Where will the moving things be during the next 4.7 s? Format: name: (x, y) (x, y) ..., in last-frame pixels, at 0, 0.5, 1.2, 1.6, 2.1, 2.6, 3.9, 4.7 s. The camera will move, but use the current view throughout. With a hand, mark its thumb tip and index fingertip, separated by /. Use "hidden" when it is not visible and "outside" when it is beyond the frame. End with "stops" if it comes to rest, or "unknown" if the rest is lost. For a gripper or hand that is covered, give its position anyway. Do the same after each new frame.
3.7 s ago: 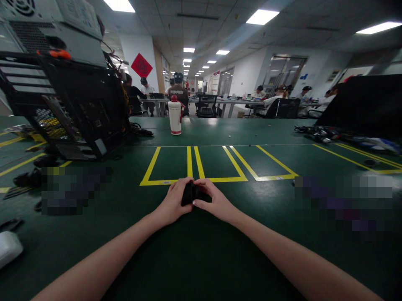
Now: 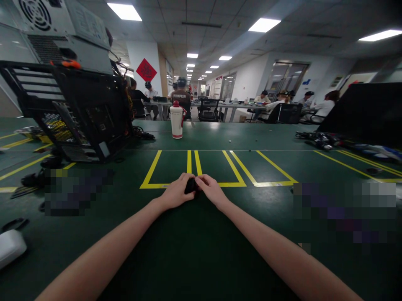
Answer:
right hand: (197, 180)/(196, 181) (196, 181)/(196, 178) (195, 192)/(194, 183) (196, 188)/(195, 183) (196, 191)/(195, 185) stops

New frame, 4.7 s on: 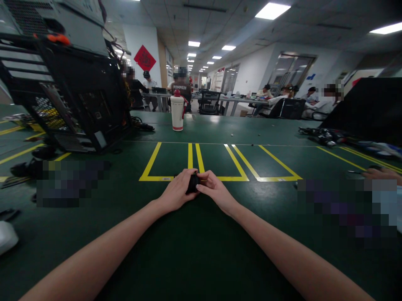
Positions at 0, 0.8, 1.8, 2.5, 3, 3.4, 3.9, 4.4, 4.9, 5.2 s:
black computer mouse: (193, 183) (193, 183) (193, 183) (193, 184) (193, 186) (185, 201) (186, 214) stops
left hand: (197, 193)/(199, 173) (197, 193)/(200, 173) (197, 193)/(199, 173) (197, 193)/(200, 173) (197, 195)/(199, 174) (190, 212)/(192, 188) (192, 224)/(194, 198) (192, 223)/(194, 197) (192, 225)/(194, 199) (192, 226)/(194, 199)
right hand: (199, 187)/(199, 179) (199, 183)/(199, 179) (199, 183)/(197, 179) (198, 185)/(198, 178) (198, 184)/(197, 178) (190, 204)/(190, 193) (194, 216)/(191, 206) (194, 218)/(194, 207) (193, 222)/(193, 207) (194, 214)/(192, 204)

